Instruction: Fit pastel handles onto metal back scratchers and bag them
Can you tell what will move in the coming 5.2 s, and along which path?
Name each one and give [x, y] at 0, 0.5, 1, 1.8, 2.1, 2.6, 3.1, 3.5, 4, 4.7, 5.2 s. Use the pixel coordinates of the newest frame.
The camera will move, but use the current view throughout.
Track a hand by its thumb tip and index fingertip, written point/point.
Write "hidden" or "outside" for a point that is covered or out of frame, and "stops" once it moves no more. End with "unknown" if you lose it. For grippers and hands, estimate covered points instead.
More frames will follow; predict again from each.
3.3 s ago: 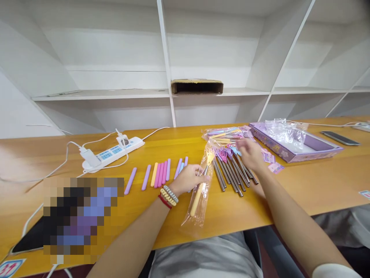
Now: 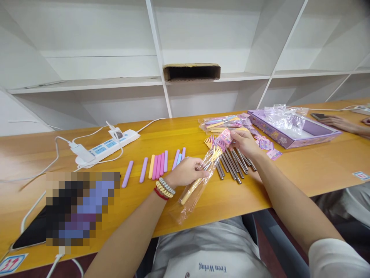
yellow back scratcher in clear bag: [199, 180] [199, 180] [199, 180] [198, 180] [198, 183] [199, 179] [209, 159] [212, 142] [204, 146] [194, 145] [193, 147]
pink label card: [224, 139] [223, 141] [223, 141] [222, 141] [219, 144] [222, 144] [235, 139] [239, 138] [232, 141] [222, 146] [221, 147]
left hand: [210, 175]/[205, 173] [210, 174]/[202, 174] [209, 174]/[199, 174] [208, 174]/[198, 174] [207, 174]/[198, 175] [206, 173]/[201, 174] [207, 170]/[204, 170] [182, 144]/[186, 144] [173, 148]/[171, 143] [160, 138]/[160, 140] [163, 140]/[162, 141]
right hand: [231, 133]/[227, 138] [227, 143]/[226, 142] [227, 142]/[227, 146] [227, 142]/[228, 143] [223, 147]/[223, 146] [221, 145]/[224, 140] [230, 138]/[234, 138] [236, 137]/[239, 137] [229, 141]/[231, 139] [218, 147]/[221, 143] [219, 145]/[223, 140]

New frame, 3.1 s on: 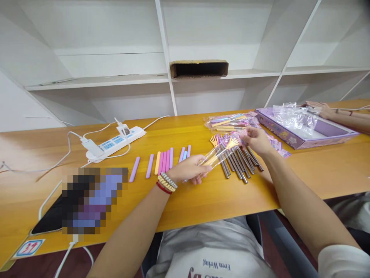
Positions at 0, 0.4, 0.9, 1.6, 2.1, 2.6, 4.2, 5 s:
yellow back scratcher in clear bag: [215, 157] [218, 140] [210, 144] [199, 142] [198, 145] [200, 141] [230, 124] [233, 128]
pink label card: [242, 137] [246, 137] [238, 140] [228, 145] [228, 145] [230, 141] [249, 116] hidden
left hand: [213, 168]/[210, 167] [189, 141]/[192, 141] [179, 145]/[177, 140] [166, 135]/[166, 137] [169, 137]/[168, 137] [167, 132]/[165, 135] [214, 122]/[210, 122] [185, 137]/[184, 133]
right hand: [237, 137]/[241, 137] [243, 136]/[246, 135] [235, 139]/[238, 137] [224, 145]/[228, 141] [226, 143]/[229, 139] [226, 142]/[228, 138] [251, 121]/[250, 126] [256, 130]/[253, 130]

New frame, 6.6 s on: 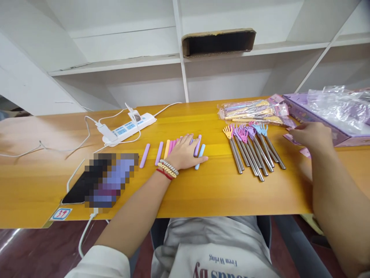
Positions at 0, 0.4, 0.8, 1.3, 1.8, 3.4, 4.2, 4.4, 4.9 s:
yellow handle: [167, 149] [167, 149] [167, 149] [167, 151] [166, 153] [150, 123] [169, 128] [171, 128] [189, 128]
left hand: [207, 157]/[201, 138] [205, 153]/[200, 136] [204, 150]/[200, 137] [189, 138]/[188, 141] [185, 150]/[184, 134] [134, 117]/[156, 124] [147, 119]/[174, 129] [152, 119]/[178, 127] [186, 131]/[183, 130]

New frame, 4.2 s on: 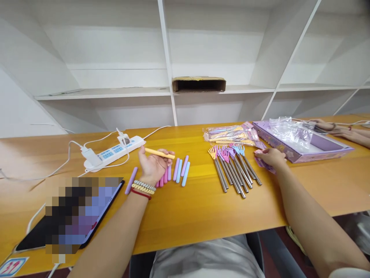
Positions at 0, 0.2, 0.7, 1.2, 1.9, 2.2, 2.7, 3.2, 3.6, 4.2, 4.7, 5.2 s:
yellow handle: [160, 153] [162, 153] [178, 152] [192, 183] [190, 167] [184, 165] [187, 170] [181, 168] [180, 166] [178, 166] [173, 163] [173, 166]
metal scratcher with yellow claw: [219, 170] [219, 170] [219, 170] [219, 170] [219, 170] [219, 171] [216, 149] [215, 155] [213, 156] [212, 153] [208, 154] [207, 159]
left hand: [140, 145]/[164, 153] [144, 144]/[168, 152] [175, 154]/[172, 153] [177, 159]/[175, 156] [198, 169]/[197, 167] [190, 166]/[193, 162] [196, 169]/[198, 168] [192, 166]/[192, 168] [190, 166]/[190, 161] [190, 165]/[192, 161] [181, 162]/[181, 168] [181, 166]/[180, 165]
right hand: [254, 152]/[261, 154] [251, 154]/[258, 150] [246, 153]/[248, 147] [246, 153]/[252, 149] [239, 150]/[238, 151] [213, 167]/[218, 168] [216, 146]/[216, 152] [213, 154]/[214, 155] [213, 153]/[216, 155] [215, 147]/[215, 150] [216, 155]/[217, 153] [217, 158]/[218, 158]

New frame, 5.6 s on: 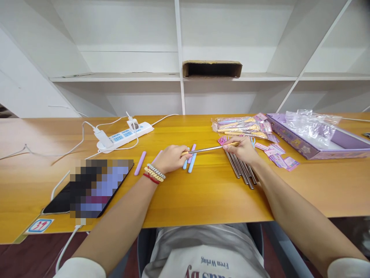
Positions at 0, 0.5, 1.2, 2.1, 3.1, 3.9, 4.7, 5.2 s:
yellow handle: [181, 154] [180, 150] [184, 155] [192, 159] [189, 151] [135, 132] [179, 150] [143, 138]
metal scratcher with yellow claw: [216, 148] [214, 149] [216, 154] [218, 156] [212, 145] [226, 129] [210, 146] [214, 131]
left hand: [190, 154]/[188, 157] [186, 152]/[185, 154] [190, 158]/[188, 161] [193, 161]/[194, 161] [201, 152]/[201, 151] [146, 133]/[152, 131] [196, 150]/[197, 150] [157, 131]/[153, 142]
right hand: [223, 147]/[224, 147] [222, 153]/[222, 154] [219, 156]/[217, 156] [218, 157]/[216, 156] [220, 142]/[219, 139] [299, 128]/[311, 125] [214, 145]/[215, 145] [260, 124]/[260, 124]

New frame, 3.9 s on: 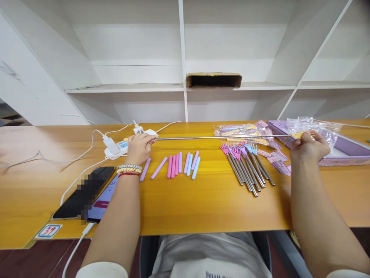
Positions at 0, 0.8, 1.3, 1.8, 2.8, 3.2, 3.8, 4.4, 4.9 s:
yellow handle: [142, 140] [183, 157] [149, 145] [134, 145] [195, 155] [187, 169] [191, 159] [192, 160] [197, 160]
metal scratcher with yellow claw: [228, 137] [212, 154] [216, 140] [216, 141] [221, 153] [215, 163] [216, 158] [216, 160] [223, 157]
left hand: [152, 140]/[157, 139] [200, 157]/[200, 157] [163, 138]/[158, 149] [144, 139]/[140, 151] [189, 152]/[183, 161] [196, 155]/[193, 161] [193, 156]/[189, 164] [197, 157]/[192, 167] [196, 161]/[194, 165]
right hand: [300, 135]/[312, 132] [217, 152]/[218, 152] [261, 131]/[262, 132] [293, 128]/[295, 134] [231, 156]/[233, 153] [220, 162]/[220, 163] [221, 158]/[222, 159] [221, 160]/[223, 161] [229, 156]/[228, 152]

